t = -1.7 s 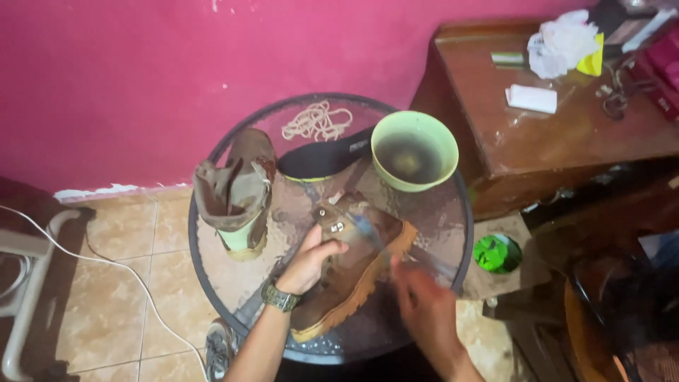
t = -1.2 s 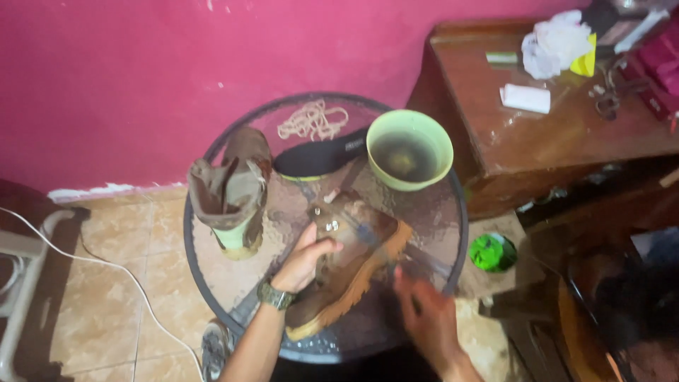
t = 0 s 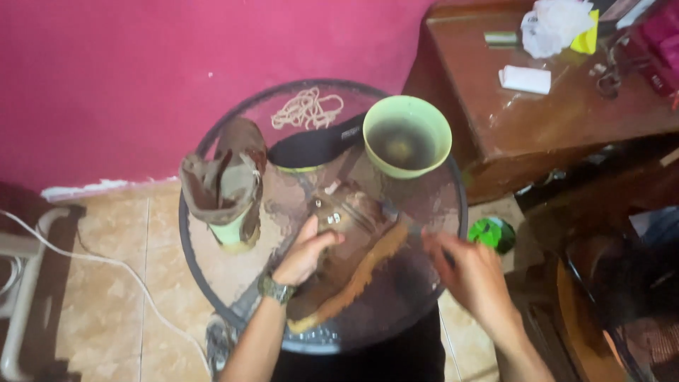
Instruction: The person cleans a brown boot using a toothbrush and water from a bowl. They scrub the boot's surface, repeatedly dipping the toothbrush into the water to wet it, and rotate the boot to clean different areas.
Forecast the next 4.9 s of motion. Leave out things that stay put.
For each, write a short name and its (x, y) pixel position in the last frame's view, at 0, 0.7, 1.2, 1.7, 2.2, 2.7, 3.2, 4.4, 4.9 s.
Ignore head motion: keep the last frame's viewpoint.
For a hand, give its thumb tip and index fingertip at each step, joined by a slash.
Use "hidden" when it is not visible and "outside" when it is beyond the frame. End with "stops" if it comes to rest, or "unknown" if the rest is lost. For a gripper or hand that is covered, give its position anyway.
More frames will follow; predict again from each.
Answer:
blue toothbrush: (414, 228) (422, 226) (421, 223) (421, 229) (422, 234) (415, 233) (394, 220) (380, 199) (382, 221)
right hand: (434, 249)/(425, 244) (441, 241)/(434, 244) (440, 244)/(434, 241) (439, 246)/(432, 247) (441, 255)/(437, 257) (428, 252)/(420, 247) (405, 242)/(400, 237) (388, 215)/(385, 211) (392, 240)/(390, 235)

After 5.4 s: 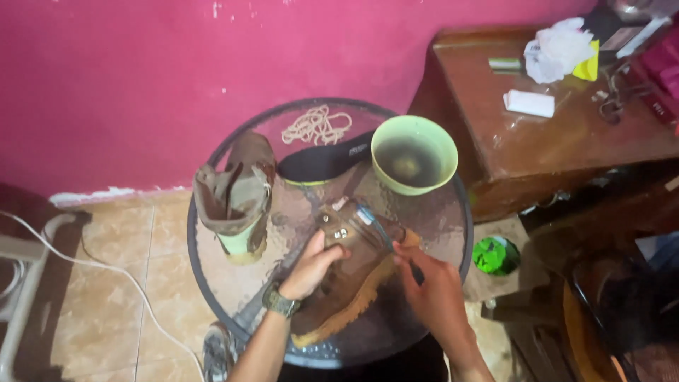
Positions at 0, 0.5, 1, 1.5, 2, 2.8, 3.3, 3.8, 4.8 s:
blue toothbrush: (387, 239) (388, 240) (388, 241) (376, 236) (350, 227) (362, 225) (382, 220) (389, 216) (391, 257)
right hand: (398, 261)/(395, 246) (401, 261)/(396, 246) (402, 261)/(394, 252) (390, 259)/(384, 242) (363, 245)/(362, 247) (371, 245)/(373, 244) (390, 242)/(387, 234) (395, 234)/(390, 224) (406, 285)/(405, 271)

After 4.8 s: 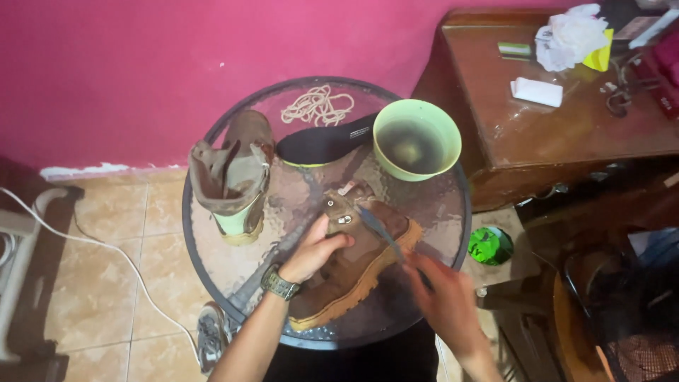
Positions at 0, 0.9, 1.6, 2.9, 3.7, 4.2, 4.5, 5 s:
blue toothbrush: (392, 243) (398, 248) (369, 250) (375, 249) (387, 258) (400, 256) (411, 242) (411, 250)
left hand: (351, 239)/(353, 215) (343, 232)/(337, 214) (299, 202)/(349, 199) (292, 192)/(324, 206) (294, 194)/(315, 217) (299, 195)/(332, 218) (298, 197)/(345, 206) (315, 212)/(336, 214)
right hand: (405, 272)/(405, 257) (412, 278)/(408, 258) (394, 269)/(398, 274) (399, 265)/(387, 262) (405, 284)/(397, 264) (413, 282)/(412, 269) (424, 266)/(425, 270) (426, 272)/(425, 273)

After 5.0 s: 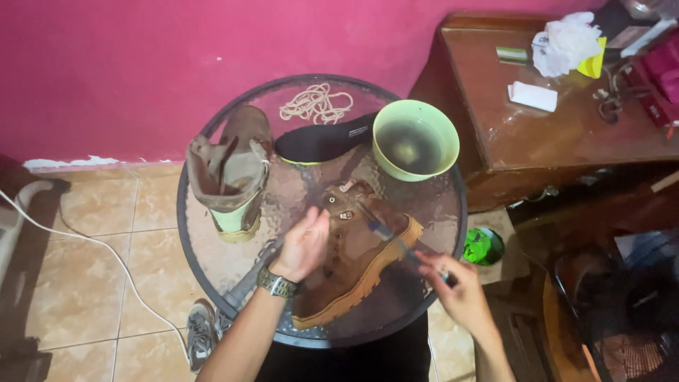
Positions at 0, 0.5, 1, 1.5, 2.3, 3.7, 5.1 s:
blue toothbrush: (406, 249) (404, 281) (445, 250) (432, 258) (401, 282) (389, 271) (405, 277)
left hand: (311, 211)/(331, 213) (359, 235)/(350, 204) (355, 234)/(347, 201) (356, 234)/(348, 198) (357, 234)/(348, 216) (354, 233)/(350, 209) (356, 236)/(346, 194)
right hand: (421, 272)/(420, 273) (419, 297)/(416, 292) (454, 263)/(450, 264) (447, 276)/(443, 278) (421, 306)/(418, 289) (419, 268)/(402, 262) (419, 278)/(417, 276)

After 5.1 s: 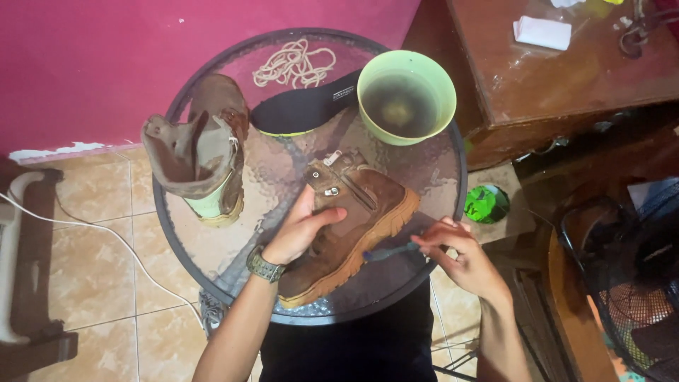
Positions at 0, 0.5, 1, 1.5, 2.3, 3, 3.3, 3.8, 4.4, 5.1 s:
blue toothbrush: (401, 249) (401, 249) (402, 237) (412, 235) (415, 234) (414, 239) (432, 219) (443, 209) (444, 211) (448, 206)
right hand: (416, 250)/(414, 249) (417, 250)/(415, 248) (419, 239)/(417, 238) (433, 240)/(430, 241) (429, 237)/(425, 238) (443, 246)/(432, 236) (461, 232)/(453, 229) (461, 221)/(456, 217) (454, 221)/(451, 215) (457, 217)/(453, 207)

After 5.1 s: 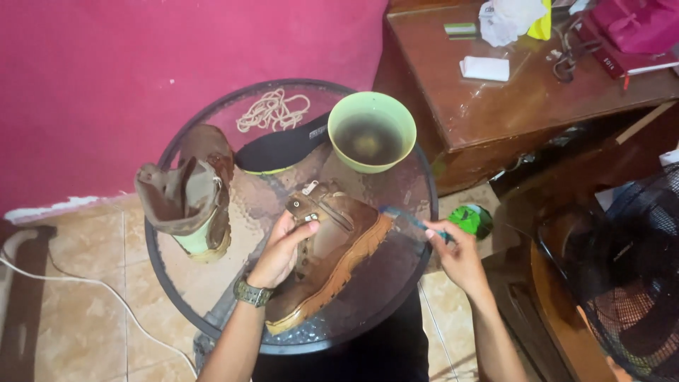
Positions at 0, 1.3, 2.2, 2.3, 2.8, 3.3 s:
brown boot with tan sole: (326, 255) (321, 255) (326, 261) (327, 262) (356, 223) (337, 244)
blue toothbrush: (417, 224) (410, 234) (413, 246) (416, 249) (442, 239) (392, 306)
left hand: (318, 226)/(311, 198) (331, 197)/(332, 187) (316, 220)/(320, 197) (318, 221)/(323, 198) (385, 345)/(386, 333) (341, 279)/(375, 255)
right hand: (426, 233)/(421, 224) (424, 244)/(415, 233) (388, 265)/(386, 224) (388, 263)/(397, 257) (416, 241)/(423, 222) (365, 303)/(401, 259)

